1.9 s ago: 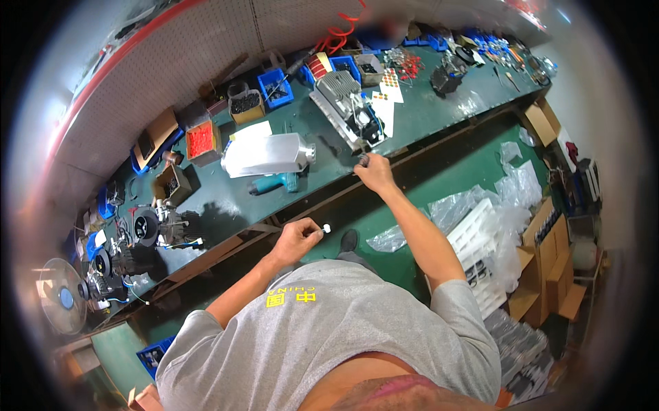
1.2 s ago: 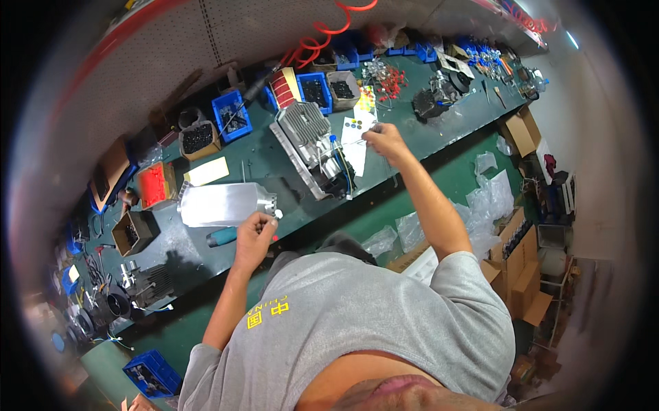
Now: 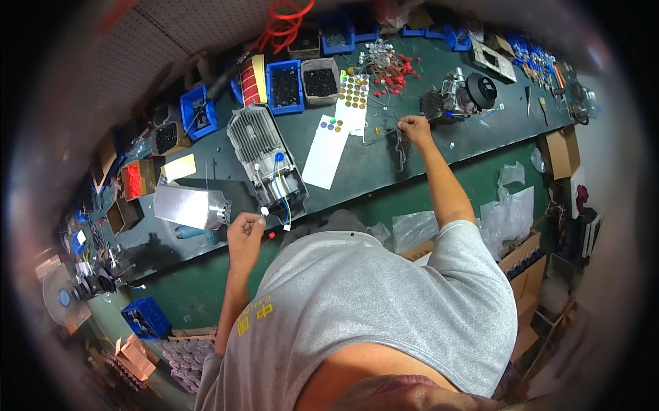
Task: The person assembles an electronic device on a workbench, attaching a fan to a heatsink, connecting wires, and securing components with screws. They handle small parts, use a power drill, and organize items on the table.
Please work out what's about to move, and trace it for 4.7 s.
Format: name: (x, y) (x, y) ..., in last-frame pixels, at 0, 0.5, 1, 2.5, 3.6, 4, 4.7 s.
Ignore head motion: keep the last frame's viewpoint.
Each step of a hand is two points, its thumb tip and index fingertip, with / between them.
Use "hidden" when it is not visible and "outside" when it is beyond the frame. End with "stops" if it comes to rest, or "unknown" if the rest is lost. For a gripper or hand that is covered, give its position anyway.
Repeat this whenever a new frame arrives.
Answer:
white sensor with wire lead: (264, 212) (255, 214) (250, 208) (251, 131) stops
thin wire spring clip: (398, 134) (396, 127) (395, 117) (257, 110) (251, 108) (289, 93) (255, 84)
left hand: (262, 221)/(261, 222) (253, 222)/(253, 224) (248, 217)/(248, 218) (257, 149)/(262, 153) (265, 152)/(256, 136) stops
right hand: (399, 123)/(399, 123) (396, 116)/(398, 114) (395, 118)/(396, 111) (265, 114)/(268, 111) (254, 107)/(259, 103) (288, 88)/(293, 96) (257, 76)/(255, 75)

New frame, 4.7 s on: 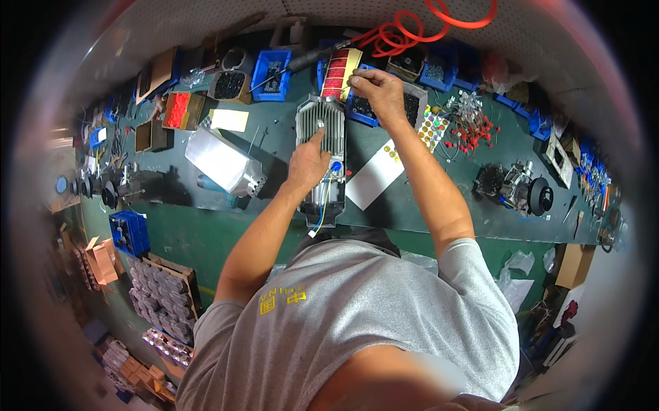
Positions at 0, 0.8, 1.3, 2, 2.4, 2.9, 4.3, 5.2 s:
thin wire spring clip: (348, 84) (321, 85) (316, 83) (320, 120) (320, 125) (321, 125) (320, 124) hidden
right hand: (354, 78)/(352, 74) (324, 81)/(324, 78) (320, 72)/(317, 71) (325, 122)/(319, 116) (328, 127)/(320, 123) (328, 127)/(320, 122) (327, 127)/(320, 121) (326, 159)/(331, 155)

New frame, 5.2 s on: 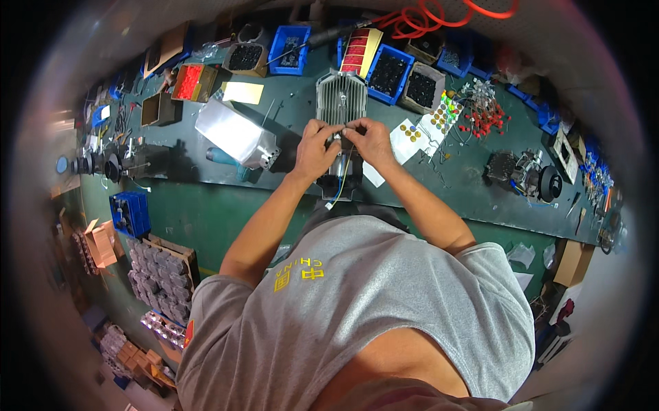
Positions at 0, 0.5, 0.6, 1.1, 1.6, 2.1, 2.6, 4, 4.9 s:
left hand: (337, 143)/(339, 129) (339, 143)/(335, 134) (339, 143)/(335, 135) (335, 153)/(337, 139) (337, 157)/(340, 144) (275, 180)/(272, 167) (296, 187)/(298, 179) (281, 237)/(281, 235) (249, 212)/(252, 214)
right hand: (346, 132)/(350, 129) (348, 131)/(350, 129) (349, 131)/(351, 129) (351, 131)/(355, 129) (354, 133)/(357, 132) (357, 133)/(359, 133) (350, 133)/(354, 135) (349, 127)/(355, 127) (363, 125)/(368, 125)

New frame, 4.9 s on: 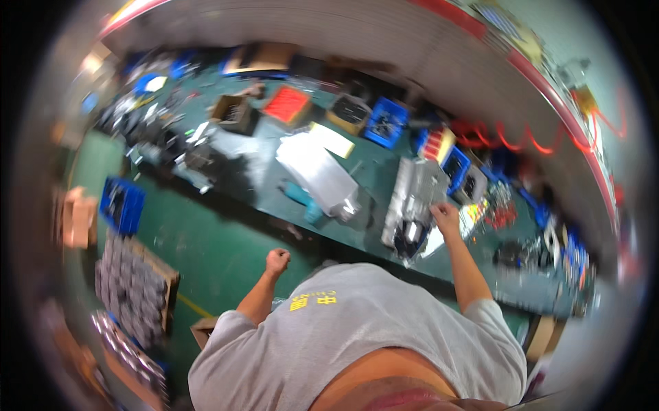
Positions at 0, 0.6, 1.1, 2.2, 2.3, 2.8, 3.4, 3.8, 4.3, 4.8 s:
left hand: (288, 255)/(290, 257) (287, 252)/(287, 254) (298, 241)/(300, 240) (413, 222)/(423, 204) (414, 223)/(423, 205) (385, 238)/(388, 228) (341, 233)/(342, 232) (268, 281)/(267, 284) (262, 310)/(263, 311) (199, 274)/(200, 273)
right hand: (432, 209)/(433, 210) (429, 212)/(430, 212) (423, 209)/(424, 209) (426, 205)/(425, 205) (427, 206)/(425, 206) (430, 207)/(430, 206) (436, 213)/(438, 211) (342, 247)/(340, 237) (299, 242)/(299, 233) (314, 243)/(319, 241)

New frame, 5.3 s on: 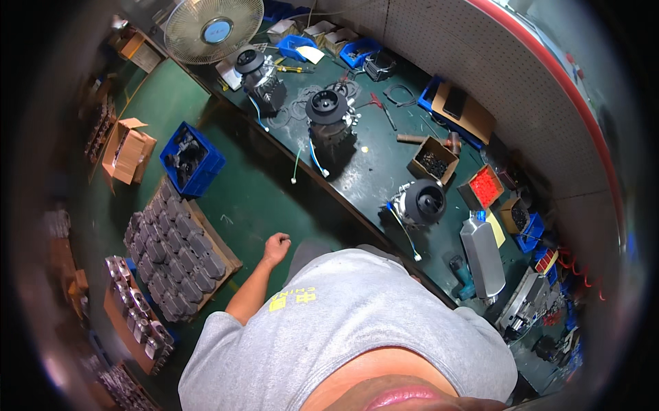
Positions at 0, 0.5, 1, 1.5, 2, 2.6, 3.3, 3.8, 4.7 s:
left hand: (288, 242)/(287, 238) (287, 167)/(288, 165) (317, 111)/(319, 108) (267, 197)/(267, 198) (271, 209)/(270, 208) (368, 255)/(372, 251) (406, 293)/(411, 291) (419, 287)/(419, 282) (447, 263)/(453, 249)
right hand: (400, 282)/(403, 282) (381, 263)/(384, 265) (377, 260)/(381, 263) (371, 284)/(374, 289) (349, 306)/(350, 307) (361, 345)/(360, 346) (336, 355)/(334, 355) (364, 376)/(361, 375) (484, 293)/(478, 291)

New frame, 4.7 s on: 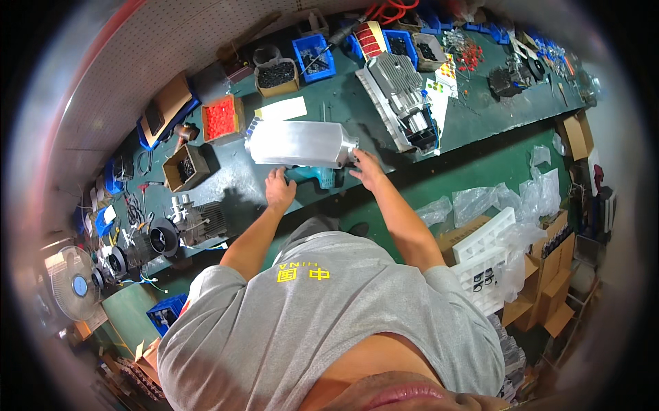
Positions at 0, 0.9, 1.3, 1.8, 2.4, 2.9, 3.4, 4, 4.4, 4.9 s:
silver housing cover: (300, 144) (285, 119) (287, 117) (296, 127) (301, 146) stops
long metal file: hidden hidden hidden hidden (261, 188) (282, 173) (364, 110) (376, 116) (403, 130) (414, 114)
left hand: (293, 182)/(284, 168) (311, 193)/(305, 174) (313, 178)/(305, 165) (271, 167)/(269, 158) (246, 191)/(245, 193) (244, 159)/(247, 160) (376, 108)/(379, 109) (383, 128)/(388, 128) (409, 138)/(412, 141) (424, 130)/(413, 122)
right hand: (355, 150)/(354, 152) (324, 99)/(326, 104) (335, 96)/(336, 103) (348, 121)/(346, 125) (352, 155)/(351, 151) (359, 167)/(356, 152) (395, 140)/(397, 152) (411, 92)/(409, 75) (410, 95)/(403, 75) (408, 100)/(407, 74)

